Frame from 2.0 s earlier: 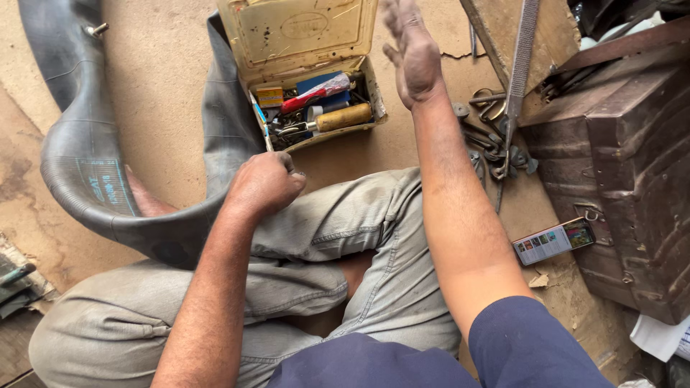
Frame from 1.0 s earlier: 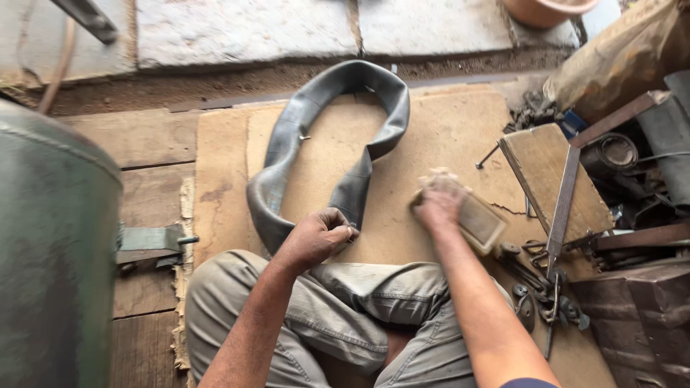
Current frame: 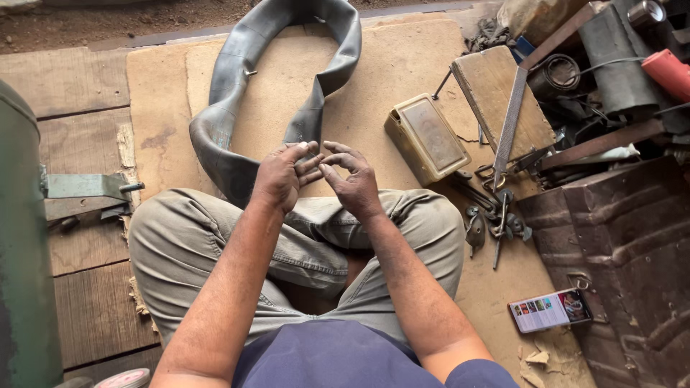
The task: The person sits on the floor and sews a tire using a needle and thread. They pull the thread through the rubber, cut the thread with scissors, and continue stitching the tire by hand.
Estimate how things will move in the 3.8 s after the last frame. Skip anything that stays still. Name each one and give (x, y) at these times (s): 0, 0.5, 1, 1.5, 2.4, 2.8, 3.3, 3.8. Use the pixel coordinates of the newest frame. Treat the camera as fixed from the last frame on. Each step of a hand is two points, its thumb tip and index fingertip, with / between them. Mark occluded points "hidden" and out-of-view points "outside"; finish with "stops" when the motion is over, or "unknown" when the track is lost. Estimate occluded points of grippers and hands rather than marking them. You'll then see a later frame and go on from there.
needle with thin thread: (318, 153) (326, 150) (344, 169) (348, 172) (382, 133) (360, 150) (368, 168) (360, 167)
left hand: (301, 145)/(307, 145) (300, 151)/(302, 153) (307, 191)/(310, 198) (297, 202)/(299, 207) (300, 171)/(292, 157) (362, 160)/(356, 158) (347, 201)/(340, 203) (303, 201)/(303, 205)
right hand: (323, 168)/(323, 165) (349, 151)/(351, 150) (396, 132)/(395, 134) (407, 128)/(407, 128) (390, 133)/(388, 131) (370, 149)/(368, 147) (399, 130)/(399, 129) (413, 125)/(413, 126)

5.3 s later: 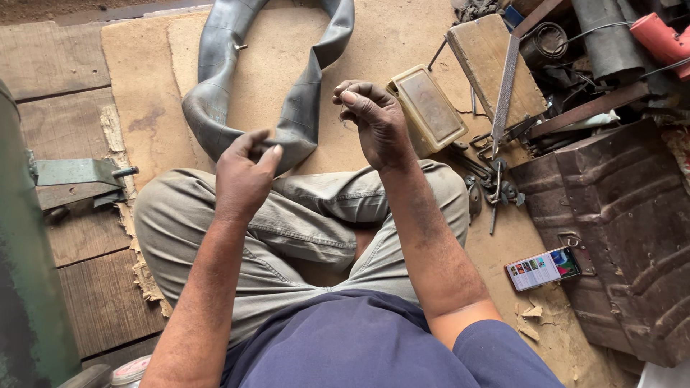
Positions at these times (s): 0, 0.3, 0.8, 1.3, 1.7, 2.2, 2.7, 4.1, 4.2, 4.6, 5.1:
needle with thin thread: (337, 106) (325, 124) (326, 127) (323, 125) (320, 126) (314, 126) (313, 126) (333, 140) (334, 140) (354, 136) (340, 137)
left hand: (279, 147)/(270, 132) (316, 134)/(318, 131) (323, 134)/(323, 136) (316, 133)/(313, 137) (308, 132)/(311, 135) (295, 129)/(296, 131) (290, 126)/(296, 129) (320, 182)/(320, 187) (316, 180)/(318, 184) (306, 182)/(309, 187) (290, 176)/(291, 180)
right hand: (350, 98)/(348, 94) (335, 112)/(332, 108) (333, 116)/(330, 118) (335, 114)/(331, 115) (333, 116)/(328, 113) (332, 114)/(329, 115) (330, 120)/(325, 118) (358, 78)/(354, 79) (367, 79)/(360, 78) (408, 66)/(402, 75) (393, 92)/(387, 93)

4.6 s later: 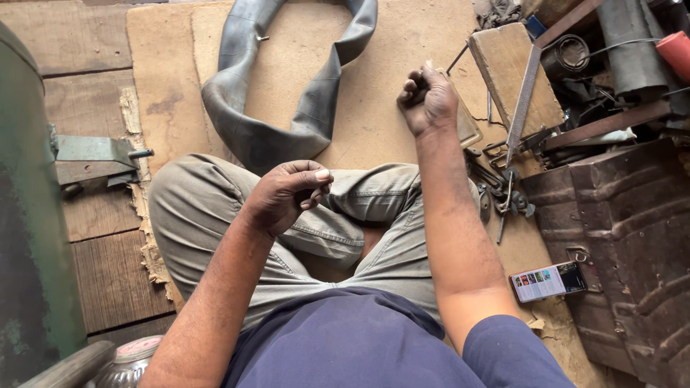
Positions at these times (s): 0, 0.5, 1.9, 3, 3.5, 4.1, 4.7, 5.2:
needle with thin thread: (372, 129) (357, 129) (346, 119) (342, 108) (337, 106) (333, 107) (345, 107) (362, 115)
left hand: (322, 172)/(324, 178) (305, 165)/(306, 170) (341, 122)/(341, 124) (327, 113)/(328, 117) (317, 109)/(318, 114) (306, 104)/(309, 110) (322, 126)/(333, 105) (345, 157)/(350, 159)
right hand: (430, 61)/(424, 70) (413, 87)/(407, 88) (360, 102)/(354, 98) (359, 101)/(354, 99) (363, 99)/(359, 102) (361, 101)/(357, 101) (359, 101)/(356, 97) (395, 72)/(391, 68)

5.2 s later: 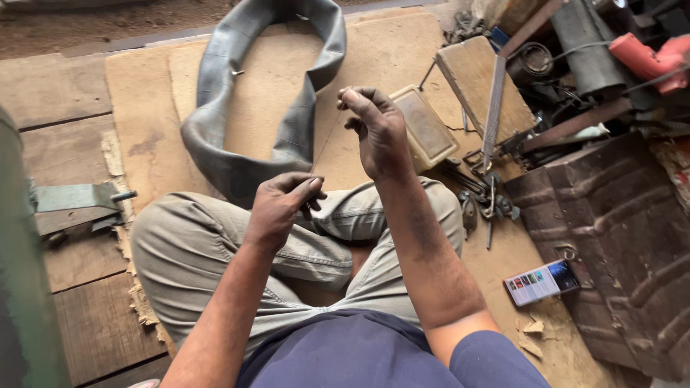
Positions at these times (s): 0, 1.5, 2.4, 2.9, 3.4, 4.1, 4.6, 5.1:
needle with thin thread: (329, 140) (338, 149) (328, 141) (287, 131) (287, 141) (332, 152) (331, 153) (326, 150)
left hand: (317, 181)/(324, 182) (290, 188)/(304, 191) (267, 157)/(281, 161) (216, 113)/(220, 110) (237, 107)/(235, 116) (277, 170)/(280, 176) (281, 165)/(278, 166) (280, 159)/(271, 157)
right hand: (354, 98)/(350, 95) (375, 105)/(375, 108) (378, 122)/(374, 124) (351, 138)/(349, 141) (336, 158)/(330, 158) (393, 124)/(390, 124) (392, 130)/(390, 132) (383, 129)/(381, 131)

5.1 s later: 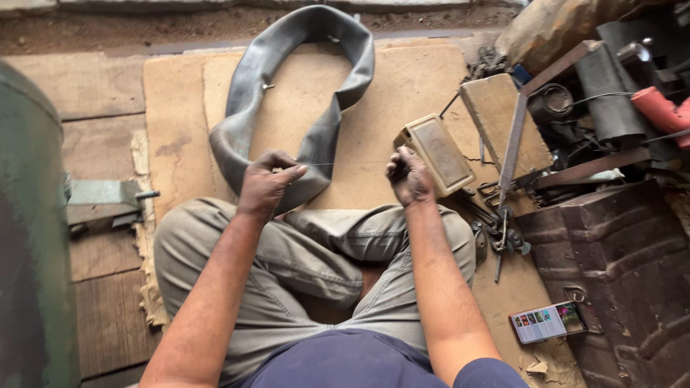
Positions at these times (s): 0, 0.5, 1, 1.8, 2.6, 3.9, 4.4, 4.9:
needle with thin thread: (347, 164) (342, 159) (343, 158) (339, 158) (340, 160) (351, 184) (365, 168) (355, 163)
left hand: (303, 170)/(295, 167) (283, 160)/(273, 142) (277, 157)/(276, 158) (276, 160)/(273, 159) (276, 164)/(273, 168) (349, 189)/(351, 190) (312, 193)/(312, 196) (291, 182)/(293, 181)
right hand: (404, 147)/(402, 149) (407, 147)/(405, 147) (406, 147)/(405, 148) (404, 147)/(405, 144) (404, 151)/(405, 148) (359, 177)/(355, 176) (425, 139)/(424, 138) (419, 141)/(417, 138)

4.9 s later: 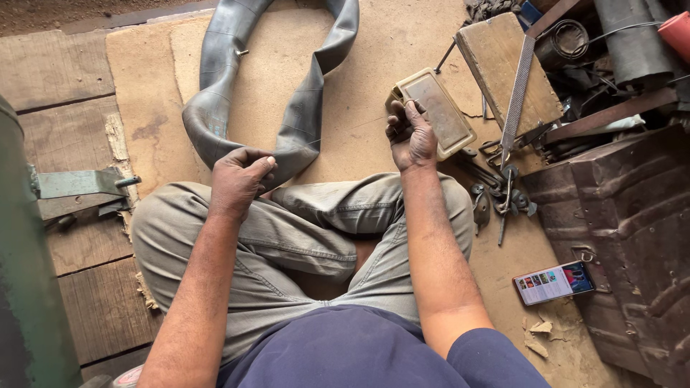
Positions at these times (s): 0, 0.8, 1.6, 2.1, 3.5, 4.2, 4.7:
needle with thin thread: (340, 134) (312, 128) (315, 166) (314, 149) (290, 137) (295, 140) (298, 142)
metal scissors with brass handles: (499, 149) (499, 149) (499, 149) (511, 145) (304, 184) (295, 188) (302, 184)
left hand: (271, 159)/(273, 157) (244, 127)/(249, 123) (295, 136)/(294, 142) (308, 143)/(307, 143) (287, 136)/(289, 129) (296, 142)/(289, 115) (299, 146)/(290, 114)
right hand: (411, 104)/(409, 101) (383, 122)/(380, 121) (547, 153)/(548, 152) (512, 160)/(517, 163) (310, 210)/(334, 209) (310, 201)/(316, 219) (310, 197)/(317, 209)

